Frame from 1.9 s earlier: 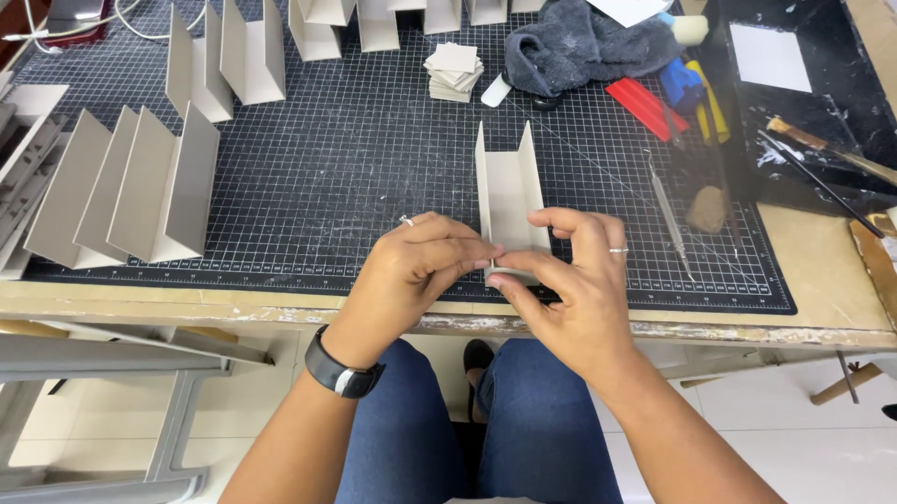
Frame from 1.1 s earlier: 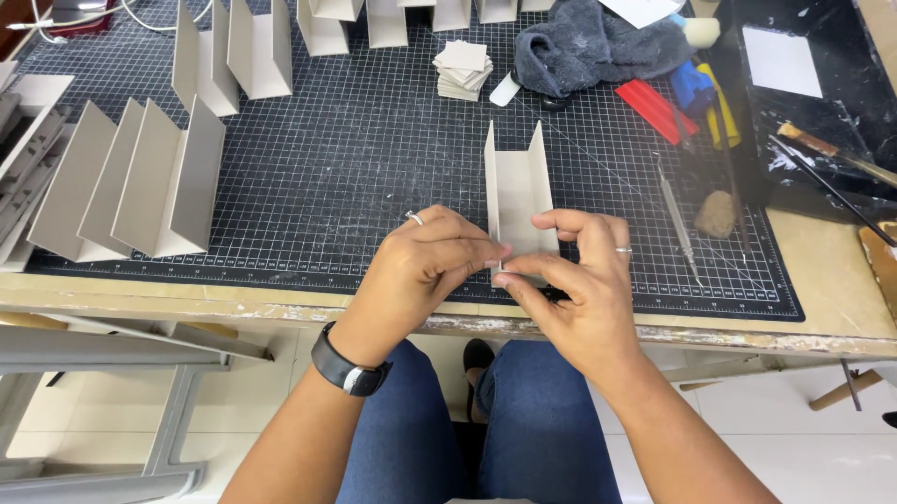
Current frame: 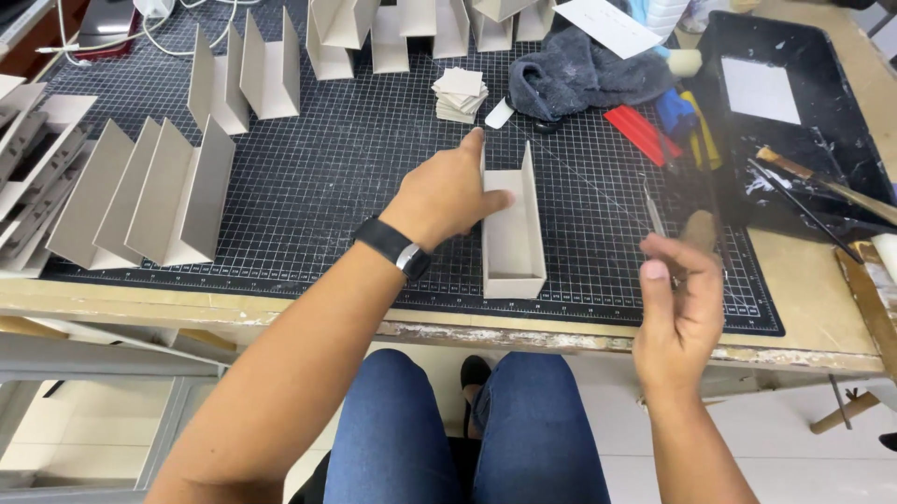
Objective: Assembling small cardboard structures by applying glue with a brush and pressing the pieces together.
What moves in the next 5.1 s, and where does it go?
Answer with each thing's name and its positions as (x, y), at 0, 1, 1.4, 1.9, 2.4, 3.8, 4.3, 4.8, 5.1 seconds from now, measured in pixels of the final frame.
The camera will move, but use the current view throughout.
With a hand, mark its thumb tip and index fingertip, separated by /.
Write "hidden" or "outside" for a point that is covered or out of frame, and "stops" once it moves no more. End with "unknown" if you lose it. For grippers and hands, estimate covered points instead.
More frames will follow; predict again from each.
long open cardboard box: (512, 224) (527, 253) (527, 253) (527, 217) (536, 211) (527, 226) (530, 217) stops
small cardboard square: (460, 81) (465, 93) (466, 95) (492, 39) (518, 174) (484, 198) (464, 200) (561, 267) (557, 278)
left hand: (505, 196)/(475, 138) (496, 92)/(528, 73) (459, 115)/(489, 62) (515, 62)/outside (516, 199)/(505, 81) (486, 170)/(493, 161) (453, 195)/(463, 149) (567, 280)/(583, 231) (572, 304)/(584, 226)
right hand: (659, 264)/(652, 244) (639, 312)/(638, 318) (518, 351)/(563, 310) (510, 303)/(560, 252) (585, 303)/(617, 265) (554, 176)/(534, 150) (598, 186)/(587, 174) (583, 287)/(599, 247) (577, 291)/(568, 270)

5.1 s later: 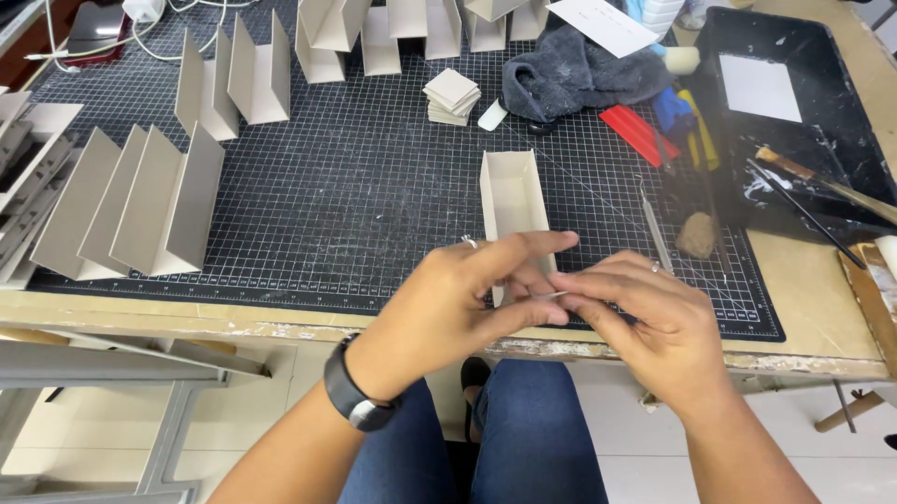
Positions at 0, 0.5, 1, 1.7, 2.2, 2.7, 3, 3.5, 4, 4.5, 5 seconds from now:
small cardboard square: (540, 297) (532, 284) (529, 283) (528, 281) (528, 279) (526, 280) (525, 280) (525, 277) (528, 280) (585, 273) (540, 223)
left hand: (559, 319)/(571, 238) (511, 261)/(542, 275) (516, 267)/(542, 280) (506, 263)/(544, 280) (509, 264)/(547, 278) (505, 262)/(549, 279) (509, 266)/(548, 280) (504, 262)/(547, 262) (504, 267)/(558, 260) (518, 227)/(558, 203) (527, 214)/(542, 192)
right hand: (567, 304)/(557, 282) (566, 296)/(560, 288) (559, 291)/(552, 282) (552, 289)/(545, 280) (552, 287)/(542, 285) (549, 288)/(538, 288) (543, 286)/(535, 287) (533, 298)/(539, 275) (542, 297)/(539, 291) (617, 264)/(604, 250) (802, 256)/(747, 258)

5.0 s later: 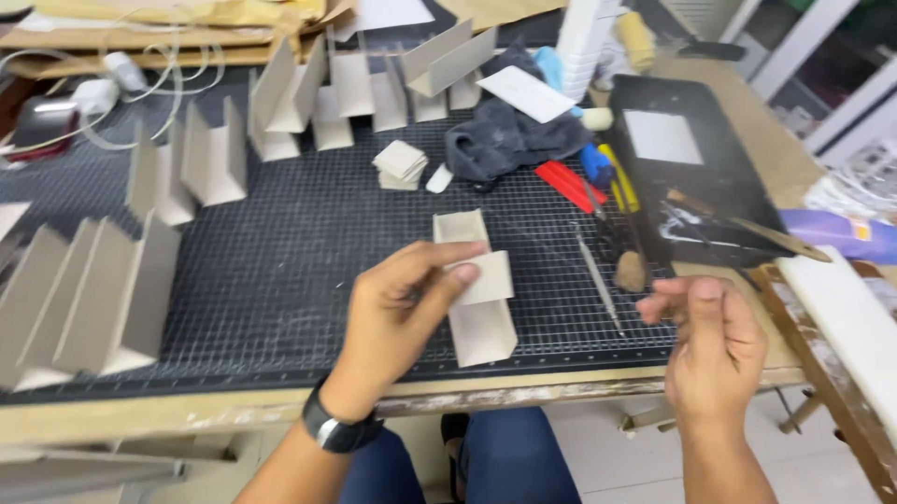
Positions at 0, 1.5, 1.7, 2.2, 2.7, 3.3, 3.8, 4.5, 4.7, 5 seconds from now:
small cardboard square: (481, 279) (489, 267) (490, 301) (489, 345) (491, 347) (492, 346) (481, 330) (481, 328) (502, 334) (501, 345)
thin black-handled glue brush: (709, 246) (808, 242) (718, 297) (641, 332) (642, 342) (637, 329) (773, 220) (789, 237) (699, 378) (628, 411)
left hand: (469, 272)/(480, 251) (484, 264)/(495, 235) (482, 289)/(496, 264) (484, 327)/(500, 305) (484, 327)/(500, 307) (486, 327)/(499, 306) (460, 316)/(458, 301) (469, 328)/(470, 311) (503, 343)/(497, 336) (492, 350)/(488, 344)
right hand: (707, 283)/(666, 287) (819, 237)/(800, 246) (782, 300)/(732, 296) (700, 327)/(656, 334) (700, 334)/(660, 342) (693, 323)/(653, 329) (795, 208)/(766, 215) (811, 221)/(784, 232) (779, 404)/(732, 385) (678, 431)/(649, 407)

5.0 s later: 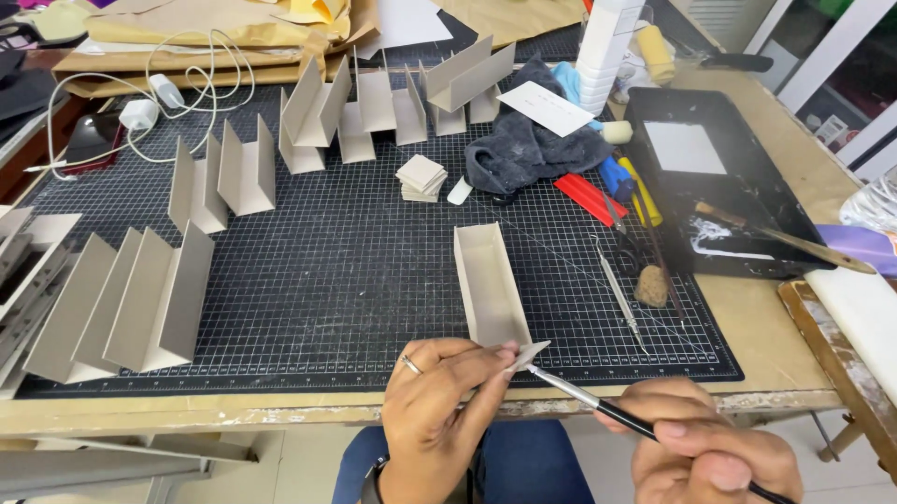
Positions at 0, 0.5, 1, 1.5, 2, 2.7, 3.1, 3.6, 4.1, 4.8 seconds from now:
small cardboard square: (521, 360) (515, 358) (518, 359) (520, 355) (517, 349) (504, 346) (505, 356) (503, 359) (498, 361) (495, 357)
thin black-handled glue brush: (650, 430) (640, 432) (658, 424) (665, 418) (768, 230) (704, 353) (666, 350) (663, 350) (651, 345) (658, 378)
left hand: (512, 364)/(509, 359) (509, 365)/(505, 361) (513, 365)/(506, 361) (510, 362)/(506, 359) (505, 357)/(503, 350) (489, 340)/(488, 325) (490, 349)/(493, 332) (491, 351)/(493, 335) (485, 353)/(490, 339) (483, 349)/(491, 336)
right hand: (702, 453)/(672, 427) (694, 454)/(649, 436) (696, 439)/(658, 415) (691, 432)/(655, 410) (775, 211)/(762, 225) (741, 347)/(695, 349) (703, 343)/(658, 347) (697, 339)/(657, 345) (682, 333)/(638, 342) (682, 361)/(645, 378)

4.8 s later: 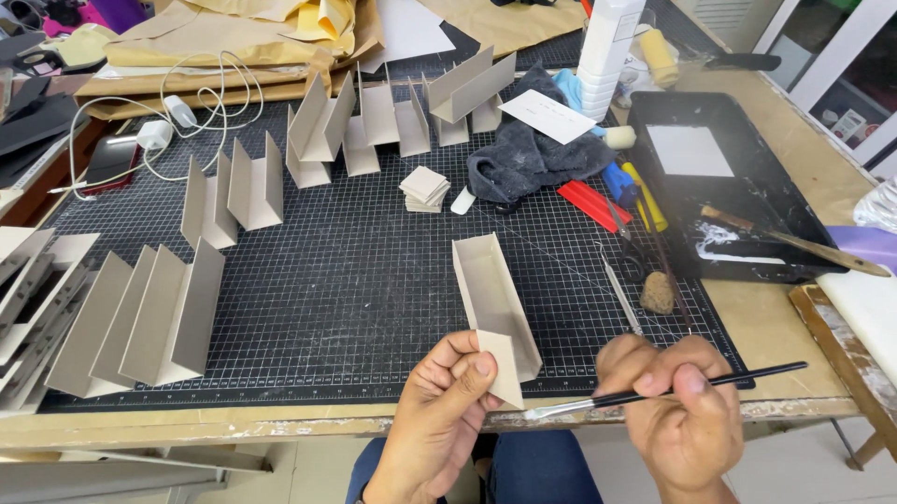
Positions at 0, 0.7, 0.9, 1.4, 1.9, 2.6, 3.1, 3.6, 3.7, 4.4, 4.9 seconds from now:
small cardboard square: (500, 368) (486, 365) (487, 359) (496, 368) (497, 379) (506, 382) (510, 384) (509, 388) (509, 387) (498, 354) (497, 350)
thin black-handled glue brush: (664, 389) (797, 233) (805, 229) (699, 394) (674, 401) (673, 375) (671, 384) (675, 359) (672, 388) (724, 348) (785, 237)
left hand: (488, 361)/(496, 347) (470, 360)/(472, 344) (472, 357)/(470, 341) (482, 361)/(488, 345) (486, 370)/(495, 354) (494, 372)/(505, 358) (499, 377)/(505, 361) (498, 379)/(511, 363) (497, 377)/(513, 362) (487, 361)/(471, 347) (485, 357)/(469, 342)
right hand: (688, 372)/(651, 390) (803, 218)/(787, 226) (813, 215)/(794, 225) (725, 388)/(681, 391) (701, 392)/(657, 401) (697, 365)/(657, 370) (696, 376)/(647, 384) (701, 356)/(661, 362) (694, 383)/(653, 389) (752, 344)/(714, 339) (786, 223)/(776, 233)

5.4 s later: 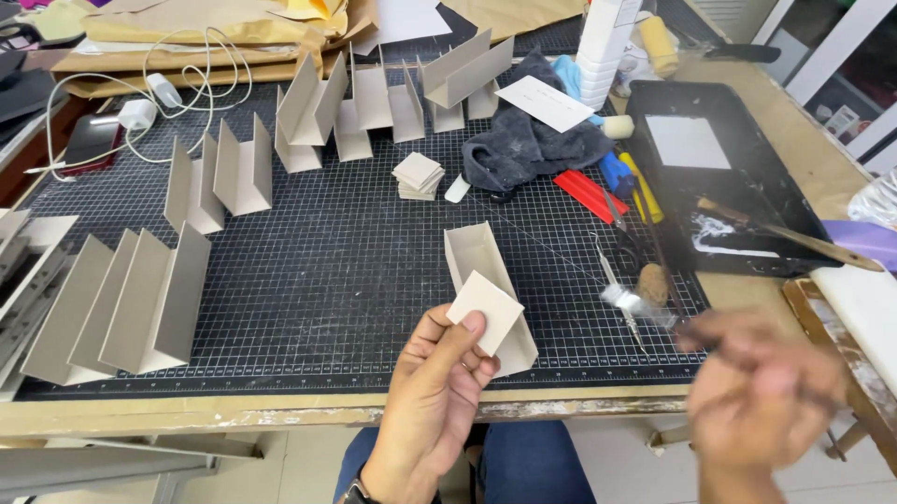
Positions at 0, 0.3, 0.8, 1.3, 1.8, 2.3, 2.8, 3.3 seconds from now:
small cardboard square: (485, 312) (486, 319) (493, 327) (496, 333) (495, 333) (497, 335) (502, 339) (503, 340)
thin black-handled glue brush: (722, 349) (654, 419) (656, 412) (666, 412) (649, 380) (669, 364) (679, 364) (678, 366)
left hand: (475, 319)/(465, 317) (476, 325)/(466, 329) (484, 332)/(472, 341) (485, 336)/(478, 342) (486, 337)/(481, 340) (486, 339)/(484, 337) (493, 341)/(487, 342) (493, 341)/(489, 338)
right hand: (774, 372)/(765, 353) (676, 425)/(635, 409) (672, 418)/(629, 402) (679, 419)/(632, 402) (674, 375)/(648, 376) (696, 357)/(663, 359) (704, 359)/(673, 356) (699, 358)/(662, 356)

